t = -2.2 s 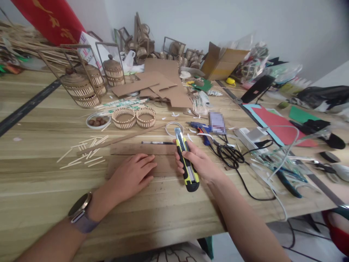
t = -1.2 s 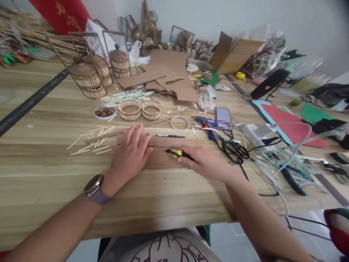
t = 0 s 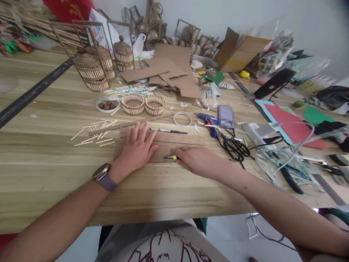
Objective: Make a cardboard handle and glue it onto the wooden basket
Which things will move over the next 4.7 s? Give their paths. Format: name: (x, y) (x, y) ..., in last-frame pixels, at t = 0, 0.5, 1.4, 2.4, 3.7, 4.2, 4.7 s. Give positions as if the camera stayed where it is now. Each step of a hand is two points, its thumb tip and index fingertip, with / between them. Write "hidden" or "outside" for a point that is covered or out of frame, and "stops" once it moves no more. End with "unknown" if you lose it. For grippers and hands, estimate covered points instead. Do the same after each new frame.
yellow and black utility knife: (176, 158) (175, 158) (171, 158) (155, 160) (164, 163) (167, 165) (173, 166)
wide brown cardboard strip: (158, 153) (158, 153) (159, 152) (152, 151) (152, 156) stops
right hand: (178, 161)/(174, 157) (179, 159)/(174, 157) (183, 158)/(176, 160) (168, 164)/(155, 164) (176, 163)/(168, 166) (178, 164)/(171, 167) unknown

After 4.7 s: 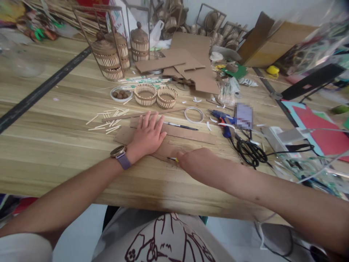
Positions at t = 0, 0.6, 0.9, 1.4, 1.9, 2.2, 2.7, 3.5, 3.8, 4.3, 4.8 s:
yellow and black utility knife: (180, 161) (188, 165) (191, 166) (199, 170) (204, 172) (208, 174) (218, 180) (189, 163) (176, 159) (172, 158) (176, 161)

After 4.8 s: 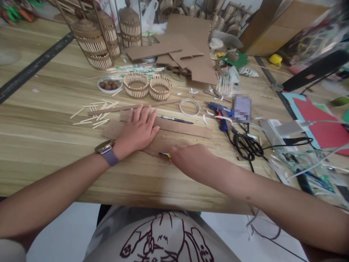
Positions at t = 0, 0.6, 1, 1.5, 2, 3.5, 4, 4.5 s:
yellow and black utility knife: (169, 156) (182, 162) (192, 166) (202, 170) (211, 174) (155, 149) (158, 151) (154, 150)
right hand: (182, 156)/(177, 158) (196, 162)/(187, 161) (207, 167)/(197, 164) (216, 172)/(203, 164) (224, 174)/(214, 170) (158, 150)/(161, 151) (165, 151)/(165, 152) (171, 150)/(166, 156)

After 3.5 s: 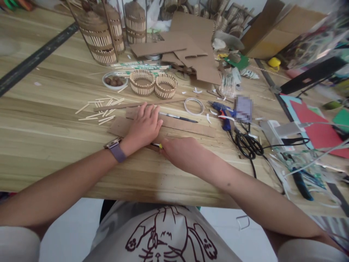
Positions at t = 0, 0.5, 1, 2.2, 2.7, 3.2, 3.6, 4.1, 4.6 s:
yellow and black utility knife: (161, 146) (164, 148) (161, 147) (227, 173) (206, 158) (211, 153) (172, 150) (168, 149) (168, 149)
wide brown cardboard strip: (154, 140) (154, 141) (155, 140) (156, 142) (165, 145) (171, 147) (176, 147) stops
left hand: (160, 120)/(158, 107) (158, 119)/(157, 108) (160, 122)/(159, 108) (161, 123)/(160, 107) (165, 124)/(165, 111) (165, 123)/(170, 109) (163, 126)/(166, 113) stops
right hand: (164, 148)/(166, 148) (171, 148)/(171, 150) (178, 148)/(172, 153) (240, 176)/(237, 178) (204, 165)/(200, 149) (207, 156)/(207, 149) (173, 152)/(176, 150) (170, 151)/(173, 149) (171, 151)/(173, 150)

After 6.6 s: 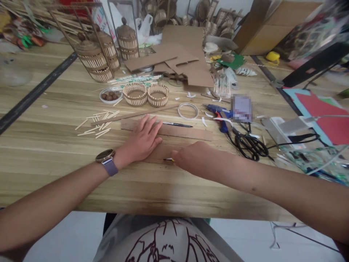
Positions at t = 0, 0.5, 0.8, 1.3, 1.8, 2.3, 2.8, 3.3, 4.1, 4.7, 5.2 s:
yellow and black utility knife: (172, 159) (191, 162) (209, 162) (166, 158) (162, 159) (177, 162) (231, 163) (230, 169) (221, 165) (212, 172) (189, 149)
wide brown cardboard strip: (170, 152) (172, 154) (173, 155) (170, 155) (170, 155) (171, 154) (179, 157) (180, 162) (164, 200) (144, 146) (150, 149)
left hand: (160, 139)/(162, 123) (160, 139)/(162, 123) (161, 138)/(162, 123) (161, 139)/(163, 123) (161, 139)/(162, 123) (160, 140)/(163, 124) (160, 140)/(165, 127) (171, 171)/(173, 149) (178, 188)/(170, 185) (144, 151)/(138, 159) (154, 132)/(154, 130)
right hand: (184, 157)/(177, 159) (199, 160)/(194, 160) (204, 166)/(196, 161) (166, 161)/(171, 159) (171, 157)/(170, 159) (191, 160)/(184, 162) (225, 167)/(227, 166) (222, 177)/(220, 160) (210, 167)/(212, 162) (195, 174)/(196, 167) (183, 154)/(187, 155)

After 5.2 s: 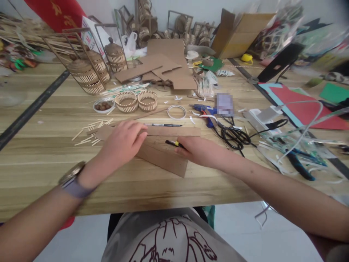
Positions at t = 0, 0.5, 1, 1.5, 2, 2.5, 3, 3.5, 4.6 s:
yellow and black utility knife: (180, 146) (172, 152) (170, 153) (171, 153) (176, 156) (188, 162) (215, 168) (173, 154) (189, 162)
left hand: (146, 132)/(146, 132) (165, 136)/(163, 122) stops
right hand: (175, 150)/(179, 151) (172, 155)/(176, 154) (174, 155)/(175, 155) (180, 157)/(176, 157) (188, 158)/(183, 159) (207, 164)/(197, 164) (212, 167)/(213, 168) (173, 155)/(178, 156) (202, 163)/(196, 164)

